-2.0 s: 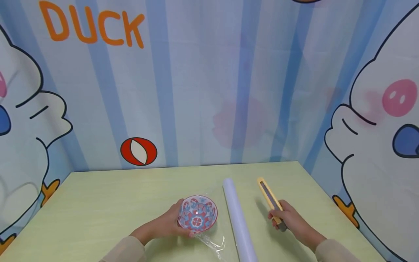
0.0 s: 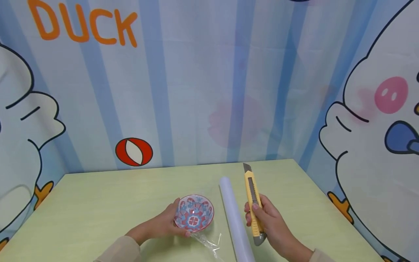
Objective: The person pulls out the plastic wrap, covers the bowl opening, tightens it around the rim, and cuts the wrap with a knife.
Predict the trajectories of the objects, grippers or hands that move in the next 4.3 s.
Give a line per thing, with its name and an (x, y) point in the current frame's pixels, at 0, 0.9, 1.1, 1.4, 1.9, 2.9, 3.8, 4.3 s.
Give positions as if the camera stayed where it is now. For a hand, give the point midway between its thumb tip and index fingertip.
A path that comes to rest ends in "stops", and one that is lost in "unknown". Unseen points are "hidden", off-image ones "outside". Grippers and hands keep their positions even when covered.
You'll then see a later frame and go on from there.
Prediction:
yellow utility knife: (254, 206) (259, 214) (261, 217) (263, 219) (263, 215) (227, 202) (223, 206) (226, 207)
right hand: (246, 194) (249, 194) (249, 195) (252, 198) (251, 194) (220, 191) (219, 195) (221, 199)

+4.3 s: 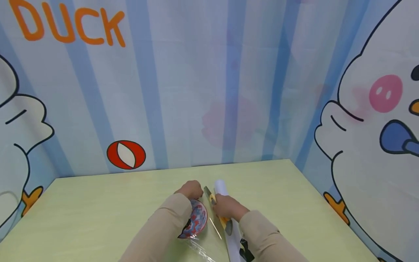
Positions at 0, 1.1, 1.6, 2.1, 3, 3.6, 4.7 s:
yellow utility knife: (220, 210) (241, 238) hidden hidden (245, 222) (242, 214) (242, 210)
blue and red patterned bowl: (194, 220) (194, 220) (194, 220) (194, 220) (186, 219) stops
left hand: (199, 190) (202, 187) (201, 186) (196, 187) (179, 212) stops
right hand: (214, 201) (226, 229) unknown

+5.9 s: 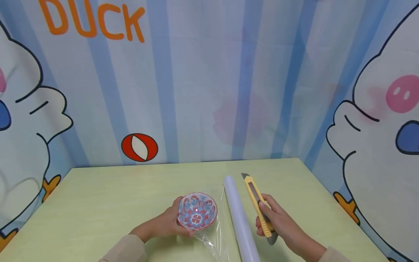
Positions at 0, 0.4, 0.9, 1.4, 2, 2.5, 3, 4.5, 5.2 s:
yellow utility knife: (260, 208) (263, 209) (267, 208) (280, 199) (278, 202) (273, 207) (274, 208) stops
right hand: (252, 193) (254, 195) (259, 196) (270, 193) (271, 198) (270, 203) (262, 193) (208, 195) (211, 201)

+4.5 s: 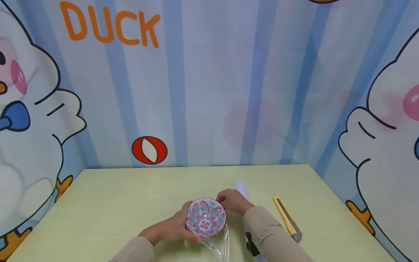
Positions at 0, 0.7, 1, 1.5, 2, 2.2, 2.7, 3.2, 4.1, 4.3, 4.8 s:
right hand: (217, 199) (220, 205) (222, 200) (217, 201) (222, 213) (221, 222) (221, 225) (220, 233) (224, 220) (227, 218) (224, 209)

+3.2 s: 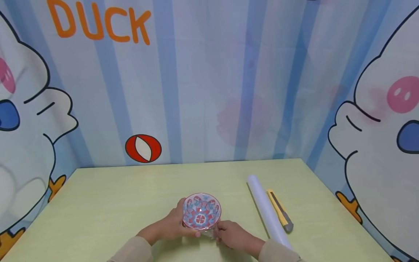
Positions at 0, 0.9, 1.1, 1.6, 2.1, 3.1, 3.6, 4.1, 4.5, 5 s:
clear plastic wrap sheet: (209, 231) (212, 228) (212, 228) (212, 228) (211, 229) (209, 229) (209, 229) (205, 226) (205, 223) (205, 222)
right hand: (215, 227) (219, 214) (221, 213) (218, 204) (220, 205) (214, 211) (216, 214) (210, 218) (215, 212) (216, 214)

